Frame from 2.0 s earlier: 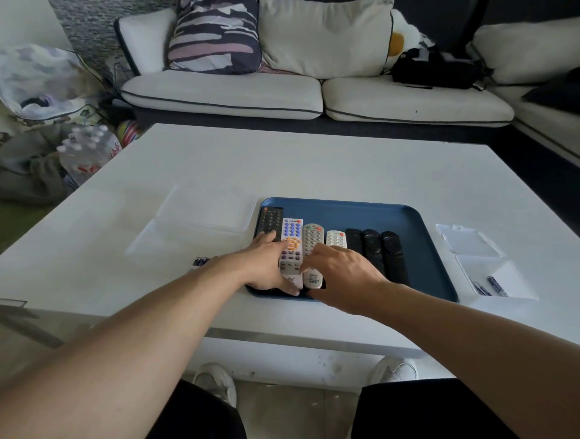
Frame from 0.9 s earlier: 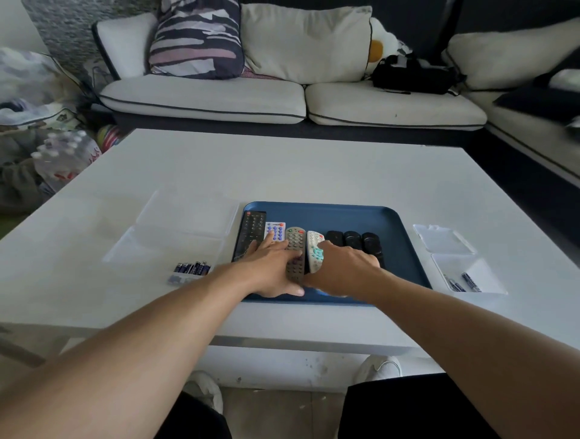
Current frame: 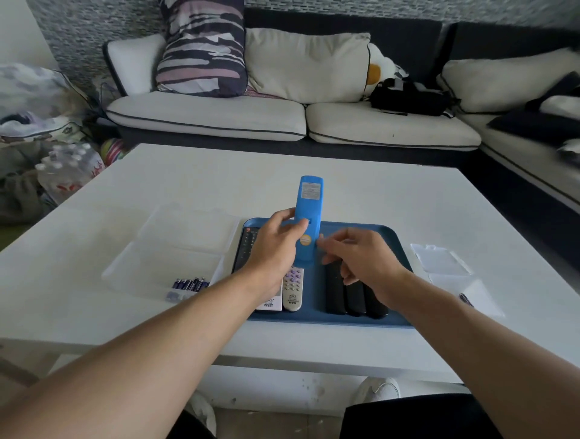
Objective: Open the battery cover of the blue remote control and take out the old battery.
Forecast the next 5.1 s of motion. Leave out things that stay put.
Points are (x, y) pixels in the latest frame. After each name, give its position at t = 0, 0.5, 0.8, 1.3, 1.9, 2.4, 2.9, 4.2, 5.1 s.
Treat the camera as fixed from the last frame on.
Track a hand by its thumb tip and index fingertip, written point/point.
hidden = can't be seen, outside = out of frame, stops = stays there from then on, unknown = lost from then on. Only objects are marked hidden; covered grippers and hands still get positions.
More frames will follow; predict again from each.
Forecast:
blue and white remote control: (308, 218) (297, 224) (294, 226) (299, 238) (269, 239) (282, 229) (265, 225) (258, 227) (256, 236)
blue battery cover: (305, 239) (295, 241) (294, 242) (294, 255) (302, 345) (313, 340) stops
pair of old batteries: hidden hidden hidden hidden (269, 253) (285, 245) (272, 242) (264, 250) (258, 252)
left hand: (310, 219)/(306, 212) (284, 219)/(300, 218) (284, 220)/(299, 219) (290, 231)/(303, 225) (261, 233)/(276, 230) (278, 226)/(291, 223) (260, 223)/(275, 215) (259, 225)/(271, 208) (258, 230)/(271, 231)
right hand: (320, 238)/(323, 248) (303, 228)/(300, 225) (303, 227)/(300, 224) (288, 251)/(305, 241) (297, 343)/(306, 340) (308, 252)/(307, 252) (277, 244)/(270, 230) (263, 238)/(269, 238) (253, 253)/(247, 254)

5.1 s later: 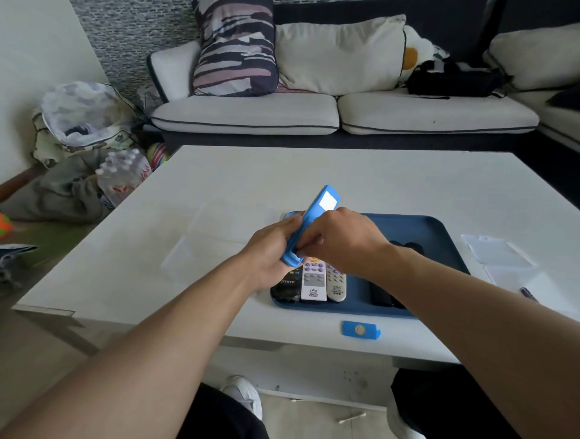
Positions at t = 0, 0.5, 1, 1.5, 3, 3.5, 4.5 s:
blue and white remote control: (309, 224) (303, 218) (306, 250) (304, 244) (362, 267) (361, 271) (350, 256)
pair of old batteries: (304, 243) (300, 244) (318, 239) (335, 234) hidden hidden (464, 256)
left hand: (303, 222)/(315, 223) (303, 229)/(310, 223) (296, 263)/(305, 255) (296, 238)/(304, 245) (325, 247)/(327, 250) (326, 247)/(329, 250) (381, 247)/(383, 250)
right hand: (299, 244)/(293, 244) (295, 248)/(291, 241) (295, 264)/(291, 263) (329, 221)/(322, 223) (358, 293)/(362, 280) (356, 307)/(355, 291) (464, 268)/(457, 261)

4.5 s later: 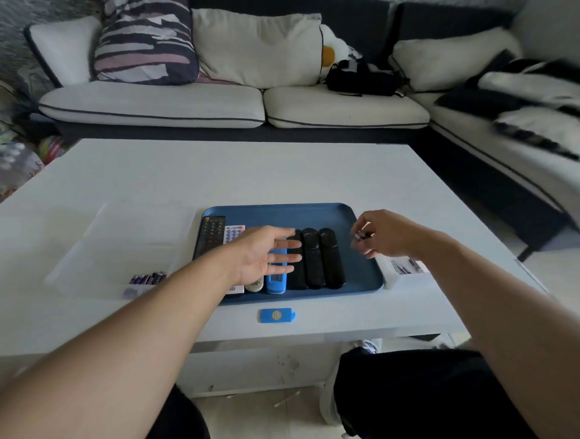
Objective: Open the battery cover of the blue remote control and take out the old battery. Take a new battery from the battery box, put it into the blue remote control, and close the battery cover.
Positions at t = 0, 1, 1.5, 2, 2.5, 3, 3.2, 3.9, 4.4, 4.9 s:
blue and white remote control: (277, 263) (277, 263) (277, 263) (277, 263) (277, 263) (277, 263) (277, 263) (277, 263) (273, 257) (258, 195)
pair of old batteries: (362, 235) (412, 266) stops
large clear plastic battery box: (124, 252) (124, 252) (124, 252) (137, 253) (138, 237) (130, 240) (128, 250) (120, 256) stops
left hand: (293, 234)/(297, 237) (323, 231)/(326, 234) (261, 217)/(267, 218) (78, 261)/(37, 258) (76, 236)/(83, 230) (74, 239)/(80, 231) (71, 244)/(73, 243) (79, 243)/(45, 236) (165, 202)/(162, 191) (249, 187)/(262, 215)
right hand: (364, 246)/(359, 241) (418, 258)/(410, 257) (354, 206)/(341, 209) (189, 241)/(177, 250) (136, 258)/(129, 263) (150, 259)/(146, 265) (128, 257)/(119, 257) (261, 256)/(265, 257) (274, 277)/(274, 265) (240, 243)/(243, 232)

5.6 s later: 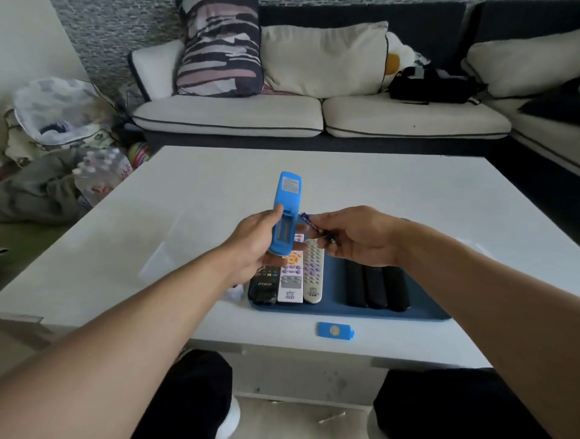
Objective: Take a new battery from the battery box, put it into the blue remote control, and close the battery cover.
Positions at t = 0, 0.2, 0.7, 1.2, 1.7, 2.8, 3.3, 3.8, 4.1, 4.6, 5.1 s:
blue and white remote control: (285, 214) (289, 213) (289, 216) (295, 221) (294, 222) (284, 215) (288, 206) (277, 208) (283, 213) (295, 219) (300, 223)
dark blue battery: (310, 223) (297, 225) (299, 224) (296, 234) (294, 237) (292, 226) (301, 217) (310, 208) (296, 218) (297, 235) (301, 246)
dark blue battery: (327, 236) (327, 229) (328, 211) (328, 213) (327, 217) (320, 217) hidden hidden hidden (330, 213) (324, 215)
left hand: (282, 209)/(297, 220) (285, 211)/(300, 220) (285, 211)/(303, 220) (290, 216)/(311, 225) (296, 220)/(314, 228) (280, 210)/(298, 220) (296, 206)/(293, 208) (275, 205)/(286, 214) (276, 211)/(292, 219) (287, 218)/(304, 225) (300, 222)/(315, 228)
right hand: (311, 222)/(301, 229) (299, 229)/(296, 225) (303, 220)/(300, 212) (296, 231)/(296, 220) (293, 240)/(297, 220) (299, 227)/(292, 214) (297, 220)/(301, 215) (307, 205)/(312, 207) (295, 220)/(301, 218) (299, 221)/(297, 220) (291, 241)/(311, 224)

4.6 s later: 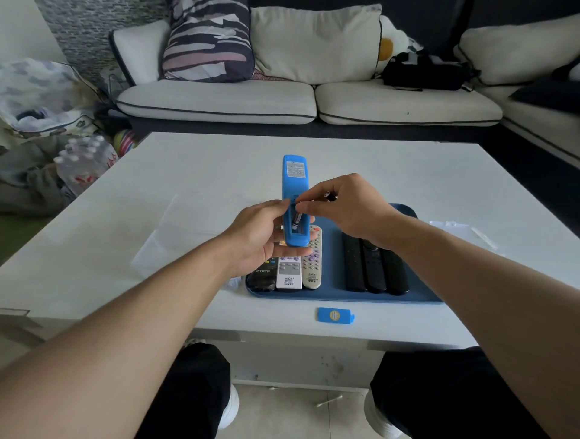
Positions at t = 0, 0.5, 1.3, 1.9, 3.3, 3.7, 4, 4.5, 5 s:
blue and white remote control: (296, 201) (301, 206) (278, 200) (291, 205) (284, 198) (285, 196) (286, 198) (295, 198) (296, 201)
dark blue battery: (297, 219) (301, 231) (284, 222) (290, 223) (289, 216) (289, 216) (289, 219) (294, 221) (296, 223)
dark blue battery: (331, 196) (325, 198) (331, 210) (308, 214) (305, 212) (295, 215) (295, 216) (301, 219) (302, 221)
left hand: (286, 202)/(304, 209) (300, 206)/(315, 212) (284, 209)/(292, 208) (290, 208)/(304, 213) (279, 198)/(300, 208) (282, 192)/(300, 206) (281, 196)/(300, 205) (290, 199)/(305, 207) (292, 201)/(305, 208)
right hand: (299, 204)/(297, 204) (291, 225)/(312, 207) (328, 219)/(323, 215) (313, 213)/(307, 207) (307, 216)/(311, 212) (294, 235)/(305, 225) (293, 233)/(306, 226) (295, 235)/(314, 224) (304, 232)/(312, 218)

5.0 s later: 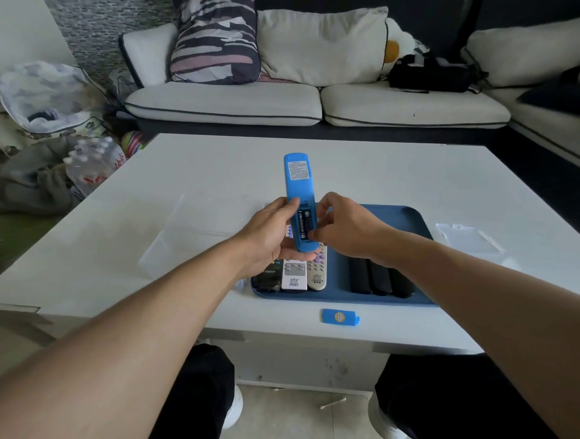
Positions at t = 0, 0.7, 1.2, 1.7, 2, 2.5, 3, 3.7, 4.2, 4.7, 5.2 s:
blue and white remote control: (302, 203) (293, 210) (284, 207) (290, 207) (292, 204) (295, 210) (293, 210) (299, 211) (303, 214) (306, 211) (314, 210)
blue battery cover: (340, 317) (340, 317) (337, 318) (325, 249) (329, 219) (316, 209) (314, 219) (305, 224) (306, 229) (310, 227) (316, 231)
dark blue battery: (302, 224) (294, 228) (287, 225) (293, 223) (294, 224) (297, 229) (295, 228) (296, 228) hidden hidden hidden
dark blue battery: (308, 223) (301, 227) (293, 225) (299, 222) (300, 223) (303, 228) (300, 228) hidden hidden hidden hidden
left hand: (298, 202)/(311, 210) (300, 221)/(305, 221) (292, 217)/(298, 218) (299, 223)/(306, 222) (294, 223)/(303, 216) (293, 199)/(308, 216) (287, 196)/(306, 214) (289, 189)/(313, 209) (292, 190)/(318, 212) (295, 188)/(320, 211) (300, 200)/(326, 216)
right hand: (310, 233)/(318, 219) (313, 250)/(330, 243) (345, 324)/(354, 304) (322, 256)/(330, 260) (321, 233)/(331, 222) (315, 213)/(304, 203) (310, 216)/(302, 204) (303, 223)/(311, 209) (299, 229)/(308, 213) (303, 228)/(313, 210) (309, 231)/(337, 214)

